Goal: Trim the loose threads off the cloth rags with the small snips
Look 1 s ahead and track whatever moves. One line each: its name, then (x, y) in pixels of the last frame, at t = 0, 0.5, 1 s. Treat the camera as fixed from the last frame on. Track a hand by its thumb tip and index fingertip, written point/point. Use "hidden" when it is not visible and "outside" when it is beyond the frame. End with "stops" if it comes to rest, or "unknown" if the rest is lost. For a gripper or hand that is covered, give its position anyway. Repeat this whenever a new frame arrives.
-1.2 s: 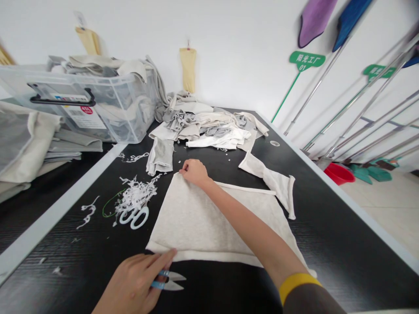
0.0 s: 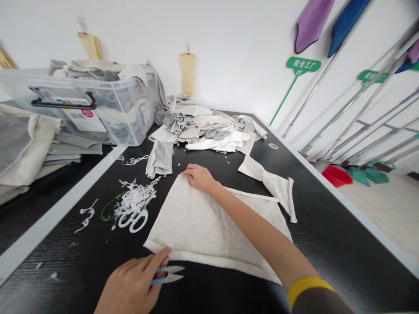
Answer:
blue thread snips: (166, 275) (148, 282) (146, 272)
left hand: (156, 267)/(171, 250) (144, 274)/(151, 268) (150, 263)/(151, 248)

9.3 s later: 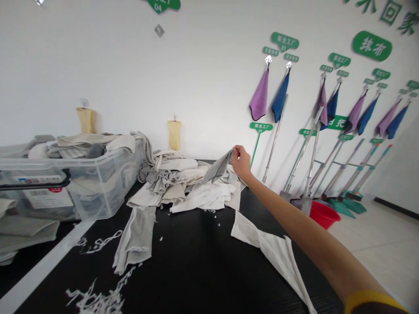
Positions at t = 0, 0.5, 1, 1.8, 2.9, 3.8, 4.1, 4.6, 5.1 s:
blue thread snips: hidden hidden hidden (216, 305) (147, 303) (147, 208) (142, 193) outside outside
gray cloth rag with white hem: (219, 167) (248, 216) (210, 200) (235, 219) (223, 240) (211, 222) (214, 189) (200, 293) (200, 294)
right hand: (235, 150)/(232, 150) (242, 138)/(238, 137) (243, 143)/(236, 146) (279, 159)/(268, 163) (274, 169)/(265, 171) (264, 166)/(258, 168) (282, 158)/(273, 157) outside outside

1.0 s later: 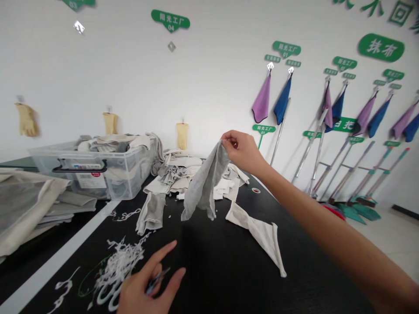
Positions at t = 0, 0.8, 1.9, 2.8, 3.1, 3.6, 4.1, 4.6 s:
blue thread snips: hidden (204, 242) (164, 233) (163, 184) (161, 172) outside outside outside
gray cloth rag with white hem: (206, 183) (224, 198) (215, 212) (208, 203) (211, 177) (198, 252) stops
right hand: (224, 142)/(220, 144) (242, 151)/(237, 153) (246, 159)/(241, 161) (246, 159)/(242, 161) (254, 153)/(250, 152) (258, 262)/(253, 270) (260, 280)/(255, 286) (257, 277)/(251, 277)

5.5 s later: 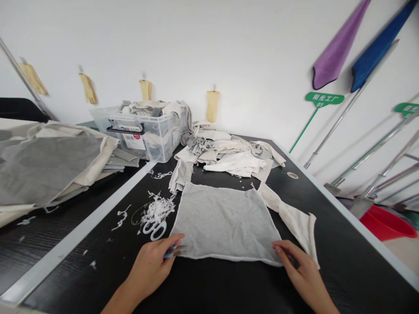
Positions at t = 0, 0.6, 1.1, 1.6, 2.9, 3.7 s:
blue thread snips: (173, 251) (174, 247) (175, 249) hidden (152, 273) (152, 273)
left hand: (170, 250)/(184, 237) (176, 247)/(184, 237) (179, 255)/(184, 239) unknown
right hand: (275, 248)/(273, 246) (276, 250)/(272, 248) (271, 259)/(267, 246) (265, 262)/(260, 246) stops

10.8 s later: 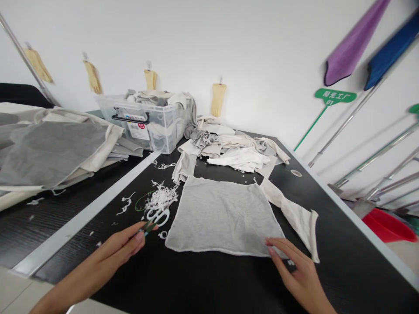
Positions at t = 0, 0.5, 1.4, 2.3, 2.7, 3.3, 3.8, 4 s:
blue thread snips: hidden (142, 222) (153, 231) (168, 228) (173, 225) (178, 220) stops
right hand: (270, 252)/(265, 242) (158, 243)/(162, 229) (172, 215)/(173, 220) (184, 209)/(183, 212) (186, 208)/(185, 211) stops

